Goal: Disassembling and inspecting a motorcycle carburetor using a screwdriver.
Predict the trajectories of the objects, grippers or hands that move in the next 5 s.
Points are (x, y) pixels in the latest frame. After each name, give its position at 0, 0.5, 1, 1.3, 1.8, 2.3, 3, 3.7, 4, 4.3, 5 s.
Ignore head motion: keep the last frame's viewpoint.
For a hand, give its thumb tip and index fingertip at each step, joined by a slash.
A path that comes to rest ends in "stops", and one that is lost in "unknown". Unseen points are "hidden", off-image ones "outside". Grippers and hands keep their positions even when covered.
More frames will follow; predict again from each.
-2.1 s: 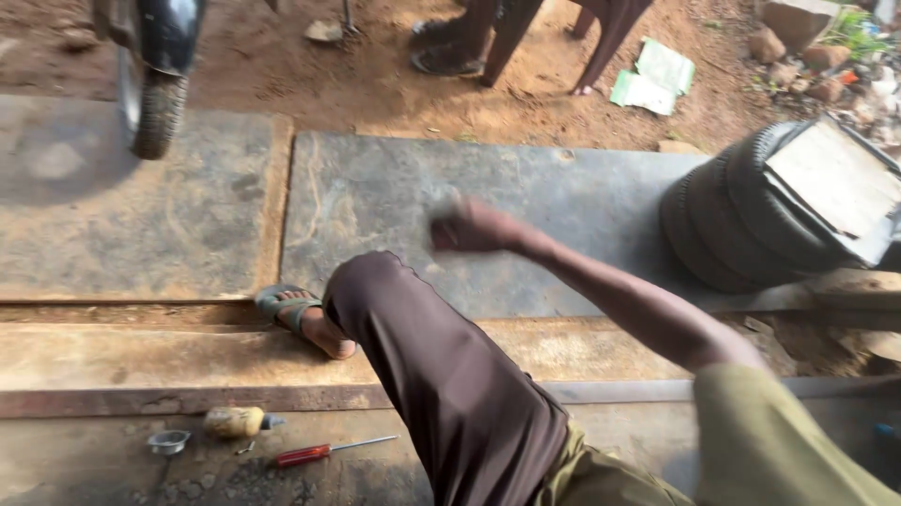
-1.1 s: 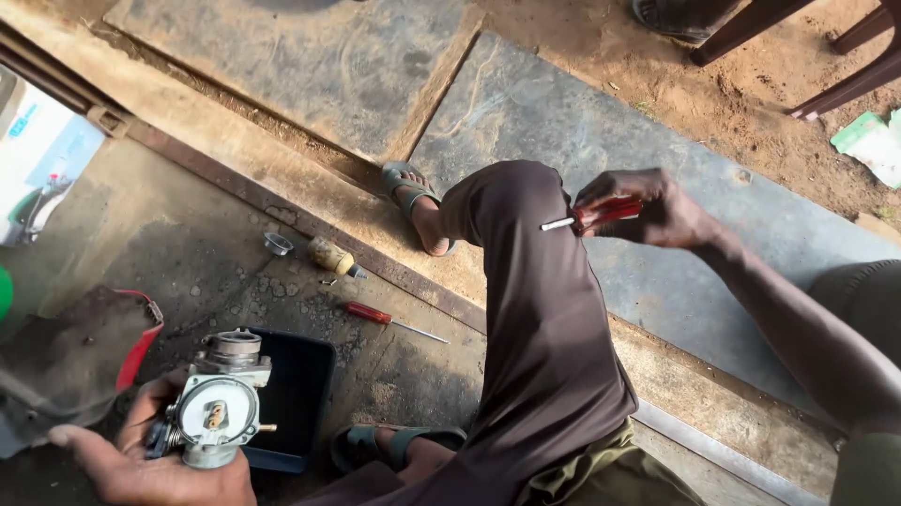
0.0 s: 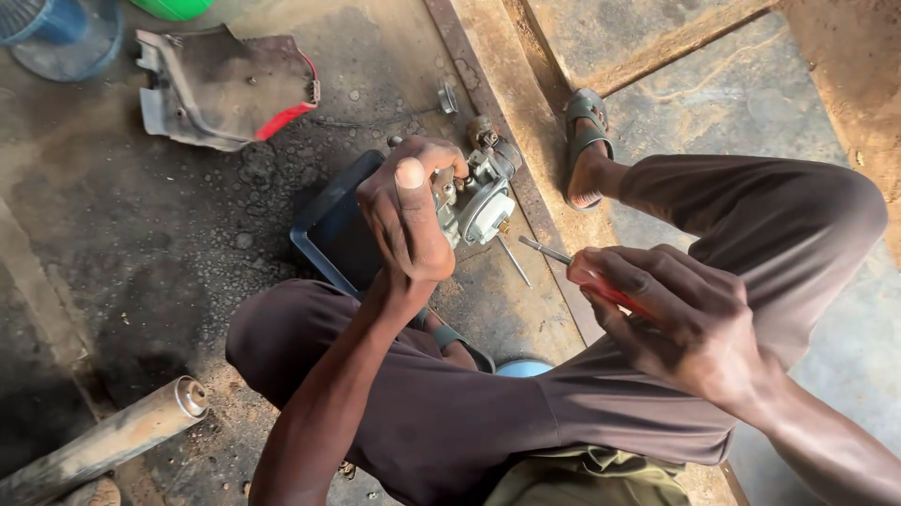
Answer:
metal motorcycle carburetor: (472, 197) (470, 191) (466, 180) (470, 179) (468, 172) (464, 185) stops
thick screwdriver with translucent red handle: (591, 275) (580, 266) (569, 261) (566, 264) (568, 257) (572, 241) (555, 236) (555, 235) (562, 231) stops
left hand: (413, 165)/(454, 165) (411, 156)/(448, 162) (418, 160)/(449, 155) (423, 161)/(453, 159) (415, 161)/(452, 148) (394, 158)/(438, 159) (392, 155)/(436, 158) (393, 152)/(428, 159) (397, 155)/(428, 159) (401, 158)/(430, 158) (407, 166)/(443, 152)
right hand: (595, 302)/(598, 257) (580, 286)/(581, 248) (572, 278)/(575, 238) (566, 277)/(573, 239) (566, 274)/(574, 235) (578, 253)/(576, 230) (573, 250)/(554, 229) (569, 256)/(543, 232) (574, 259)/(563, 216) (561, 262)/(565, 214) (571, 262)/(574, 221)

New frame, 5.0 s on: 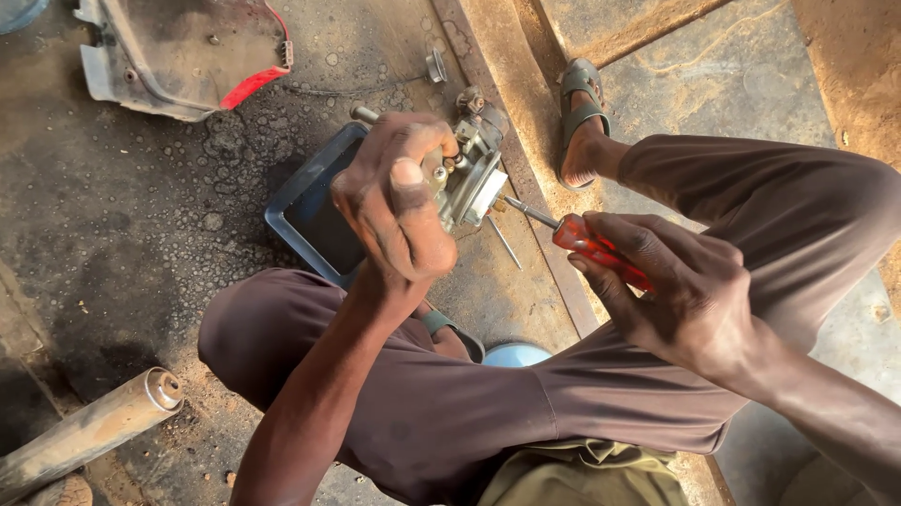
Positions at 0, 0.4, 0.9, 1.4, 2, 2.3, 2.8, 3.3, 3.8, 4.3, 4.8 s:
thick screwdriver with translucent red handle: (577, 238) (570, 233) (570, 242) (570, 242) (566, 242) (567, 243) (570, 254) (564, 257) (562, 254) (581, 266) (571, 266)
left hand: (407, 156)/(446, 136) (412, 160)/(450, 140) (418, 150)/(450, 142) (416, 156)/(451, 148) (416, 158)/(450, 149) (418, 159)/(451, 146) (422, 169)/(455, 152) (421, 169)/(453, 151) (420, 169)/(450, 150) (409, 158)/(437, 149) (407, 161)/(442, 150)
right hand: (585, 263)/(592, 219) (593, 246)/(576, 225) (566, 270)/(580, 218) (580, 256)/(573, 232) (563, 265)/(570, 220) (566, 262)/(570, 224) (565, 286)/(568, 231) (561, 281)/(567, 228) (564, 278)/(561, 234) (580, 296)/(582, 239) (568, 296)/(571, 242)

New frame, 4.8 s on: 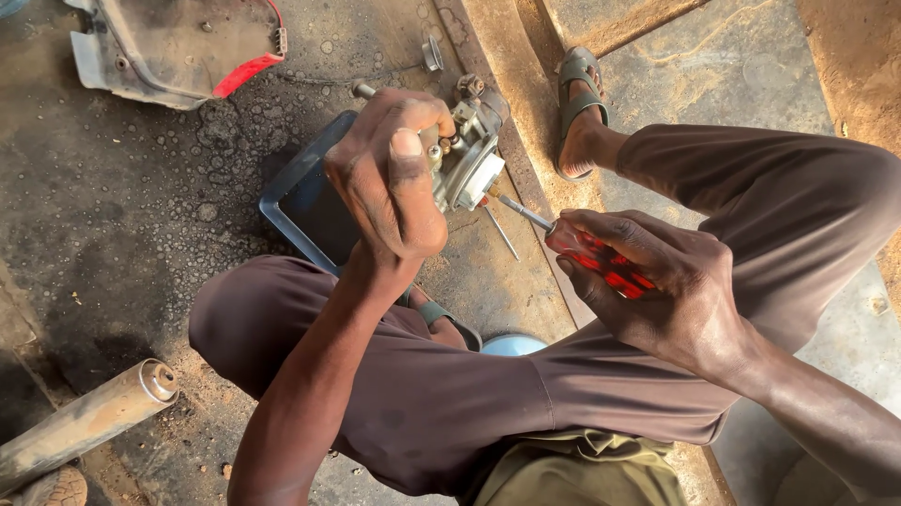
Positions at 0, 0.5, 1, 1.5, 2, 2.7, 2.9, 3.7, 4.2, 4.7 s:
metal motorcycle carburetor: (466, 152) (471, 150) (474, 147) (475, 147) (475, 147) (472, 166) (471, 199) (494, 268) (488, 261) (480, 236)
thick screwdriver with translucent red handle: (573, 242) (571, 239) (573, 240) (570, 242) (562, 246) (640, 235) (628, 245) (561, 230) (551, 225) (541, 223)
left hand: (405, 128)/(441, 122) (415, 131)/(446, 120) (415, 128)/(447, 118) (419, 130)/(449, 121) (426, 140)/(448, 125) (436, 108)/(446, 135) (445, 137)/(445, 167) (470, 259)/(475, 243) (475, 232)/(471, 203) (437, 225)/(429, 182)
right hand: (570, 273)/(573, 217) (571, 271)/(575, 210) (574, 273)/(577, 211) (566, 268)/(574, 215) (560, 267)/(570, 220) (648, 241)/(640, 216) (635, 249)/(623, 231) (535, 248)/(528, 219) (534, 234)/(518, 217) (534, 220)/(522, 219)

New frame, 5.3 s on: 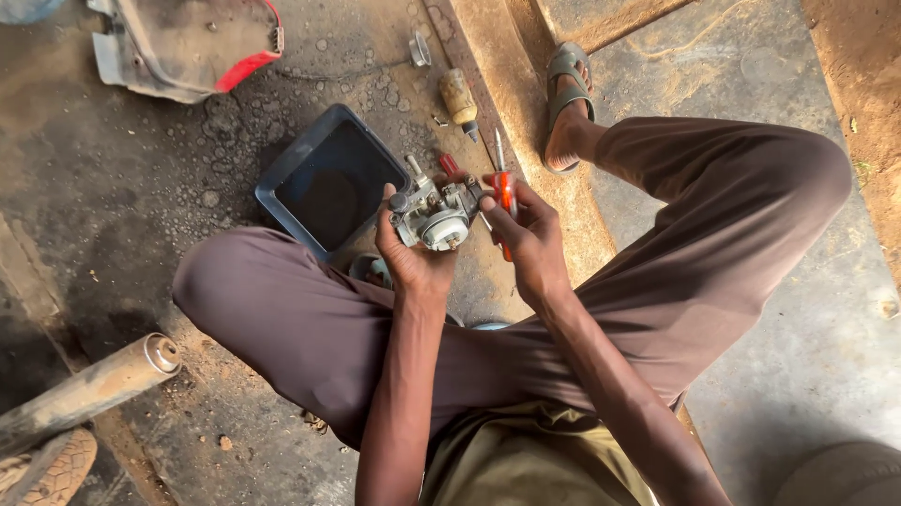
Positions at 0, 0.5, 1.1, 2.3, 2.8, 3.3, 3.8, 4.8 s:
thick screwdriver with translucent red handle: (504, 194) (506, 276) (488, 268) (486, 279) (497, 271) (489, 266) stops
left hand: (386, 191)/(439, 175) (390, 199)/(410, 172) (395, 198)/(410, 167) (390, 198)/(406, 166) (384, 202)/(403, 175) (382, 204)/(402, 175) stops
right hand: (485, 201)/(485, 180) (507, 300)/(510, 249) (491, 288)/(491, 244) (485, 294)/(490, 257) (494, 290)/(497, 246) (488, 284)/(491, 240) stops

